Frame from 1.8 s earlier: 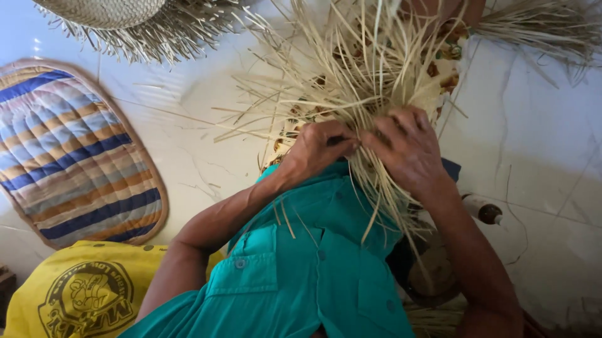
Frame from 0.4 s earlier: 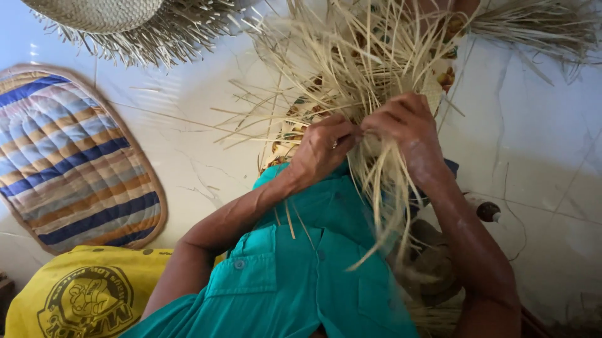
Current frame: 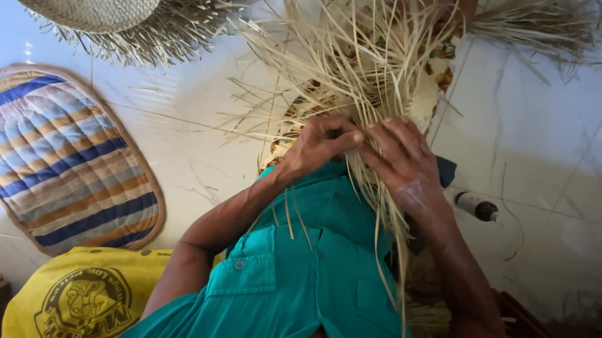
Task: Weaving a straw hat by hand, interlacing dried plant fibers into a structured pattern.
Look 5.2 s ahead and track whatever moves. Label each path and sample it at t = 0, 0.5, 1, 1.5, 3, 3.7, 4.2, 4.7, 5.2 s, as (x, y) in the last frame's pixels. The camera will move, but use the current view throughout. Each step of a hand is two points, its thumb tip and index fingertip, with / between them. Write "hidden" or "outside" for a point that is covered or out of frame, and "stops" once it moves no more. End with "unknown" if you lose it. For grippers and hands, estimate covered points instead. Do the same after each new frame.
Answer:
partly woven straw hat with loose fibers: (378, 94) (381, 88) (381, 98) (380, 97) (381, 106) (383, 110) stops
left hand: (356, 135)/(359, 138) (365, 133)/(365, 133) (363, 133)/(363, 137) (357, 134)/(364, 131) (367, 140)/(356, 144) (375, 143)/(377, 132) (374, 140)/(375, 137) (383, 148)/(380, 136) (373, 144)/(381, 136)
right hand: (367, 153)/(359, 142) (367, 118)/(366, 110) (371, 139)/(368, 129) (374, 144)/(368, 131) (371, 145)/(380, 126) (389, 149)/(382, 138) (388, 152)/(389, 131) (386, 132)/(389, 120) (393, 142)/(398, 126)

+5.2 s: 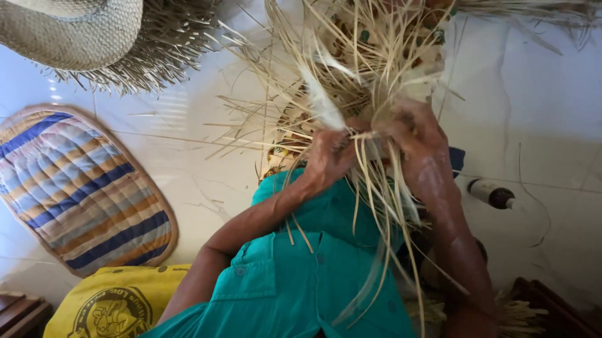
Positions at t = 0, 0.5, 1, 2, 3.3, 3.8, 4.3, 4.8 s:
partly woven straw hat with loose fibers: (371, 99) (373, 102) (369, 102) (369, 98) (364, 97) (370, 99) (375, 98) (382, 105)
left hand: (362, 138)/(369, 128) (366, 139)/(358, 141) (370, 143)/(370, 135) (372, 138)/(376, 128) (368, 133)/(369, 125) (372, 115)/(367, 128) (379, 121)/(377, 121) (326, 36)/(333, 35)
right hand: (382, 133)/(386, 116) (383, 141)/(374, 125) (388, 142)/(372, 131) (390, 123)/(382, 111) (380, 119)/(369, 118) (380, 146)/(367, 136) (365, 161)/(379, 130) (372, 152)/(377, 148)

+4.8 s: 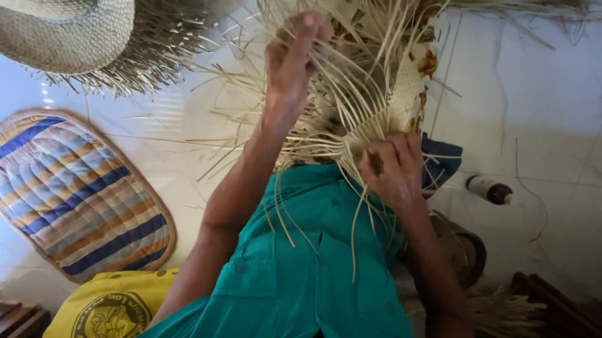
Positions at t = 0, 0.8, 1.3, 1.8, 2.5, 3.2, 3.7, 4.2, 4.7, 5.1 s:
partly woven straw hat with loose fibers: (374, 105) (360, 89) (360, 89) (374, 83) (375, 86) (373, 87) (372, 88) (373, 93) (368, 88) (365, 100)
left hand: (316, 38)/(323, 37) (371, 112)/(367, 107) (370, 124)/(372, 118) (397, 113)/(391, 96) (382, 110)/(379, 101) (386, 112)/(380, 102) (381, 120)/(380, 107) (386, 115)/(385, 103) (371, 103)/(372, 108) (368, 128)/(373, 118)
right hand: (367, 153)/(371, 148) (371, 121)/(365, 95) (384, 120)/(369, 99) (416, 111)/(404, 93) (399, 107)/(387, 90) (393, 106)/(386, 96) (393, 110)/(379, 100) (512, 100)/(501, 118) (390, 109)/(379, 113) (312, 163)/(321, 169)

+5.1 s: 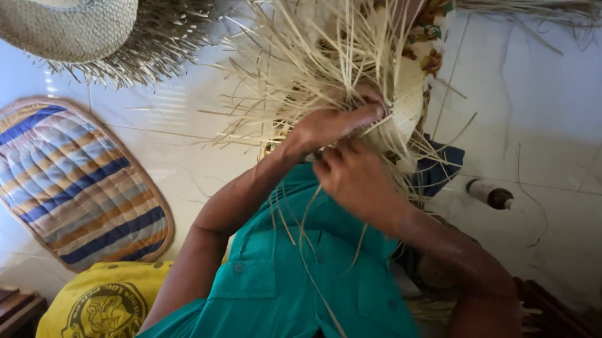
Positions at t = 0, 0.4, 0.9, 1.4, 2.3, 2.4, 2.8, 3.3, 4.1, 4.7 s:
partly woven straw hat with loose fibers: (378, 96) (380, 97) (382, 97) (374, 97) (380, 89) (380, 86) (374, 90) (372, 85) stops
left hand: (380, 125)/(384, 115) (389, 124)/(384, 117) (382, 121)/(382, 112) (340, 151)/(332, 143) (345, 116)/(345, 112) (348, 119)/(349, 114) (351, 118)/(354, 118) (350, 128)/(353, 127) (359, 117)/(359, 117) (355, 120)/(354, 112)
right hand: (321, 158)/(329, 164) (312, 165)/(318, 162) (305, 164)/(315, 171) (310, 169)/(318, 174) (369, 145)/(412, 117) (366, 149)/(392, 128) (390, 157)/(380, 154) (392, 128)/(375, 115) (366, 122)/(357, 113) (366, 123)/(366, 119)

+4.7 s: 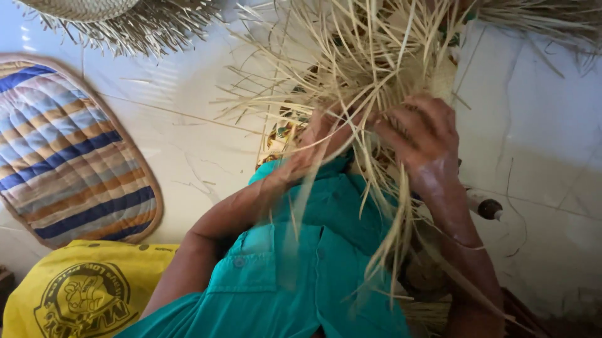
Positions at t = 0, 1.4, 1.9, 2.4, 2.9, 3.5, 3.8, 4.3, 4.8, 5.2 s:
left hand: (363, 120)/(361, 113) (370, 133)/(371, 130) (373, 127)/(375, 122) (372, 131)/(377, 123) (375, 136)/(374, 116) (371, 121)/(373, 120) (371, 119)/(370, 129) (370, 131)/(375, 122) (382, 138)/(372, 142) (372, 135)/(376, 129)
right hand: (376, 125)/(376, 121) (381, 120)/(388, 106) (379, 138)/(390, 117) (390, 134)/(398, 109) (384, 117)/(393, 99) (376, 148)/(382, 118) (378, 142)/(378, 121) (384, 112)/(389, 88) (383, 128)/(385, 111) (386, 131)/(398, 105)

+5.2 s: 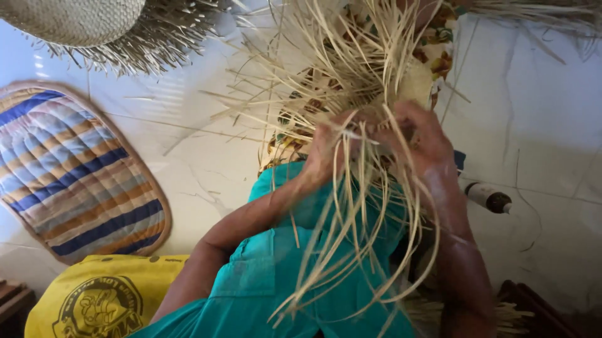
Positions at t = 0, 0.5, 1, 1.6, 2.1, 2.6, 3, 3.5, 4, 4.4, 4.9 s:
partly woven straw hat with loose fibers: (376, 92) (376, 93) (375, 95) (375, 94) (377, 94) (375, 94) (375, 97) (376, 101) (379, 104) (378, 102) (376, 95)
left hand: (365, 135)/(369, 128) (366, 137)/(370, 131) (370, 133)/(374, 124) (369, 131)/(376, 130) (375, 140)/(369, 135) (371, 137)/(373, 129) (350, 131)/(357, 119) (354, 112)/(359, 109) (377, 138)/(375, 127) (371, 123)/(363, 128) (375, 117)/(354, 134)
right hand: (379, 130)/(390, 103) (367, 130)/(388, 106) (383, 147)/(384, 126) (386, 141)/(382, 120) (369, 118)/(379, 115) (378, 115)/(377, 117) (385, 143)/(381, 140) (362, 179)/(359, 197) (377, 192)/(362, 196) (440, 193)/(433, 203) (385, 124)/(379, 93)

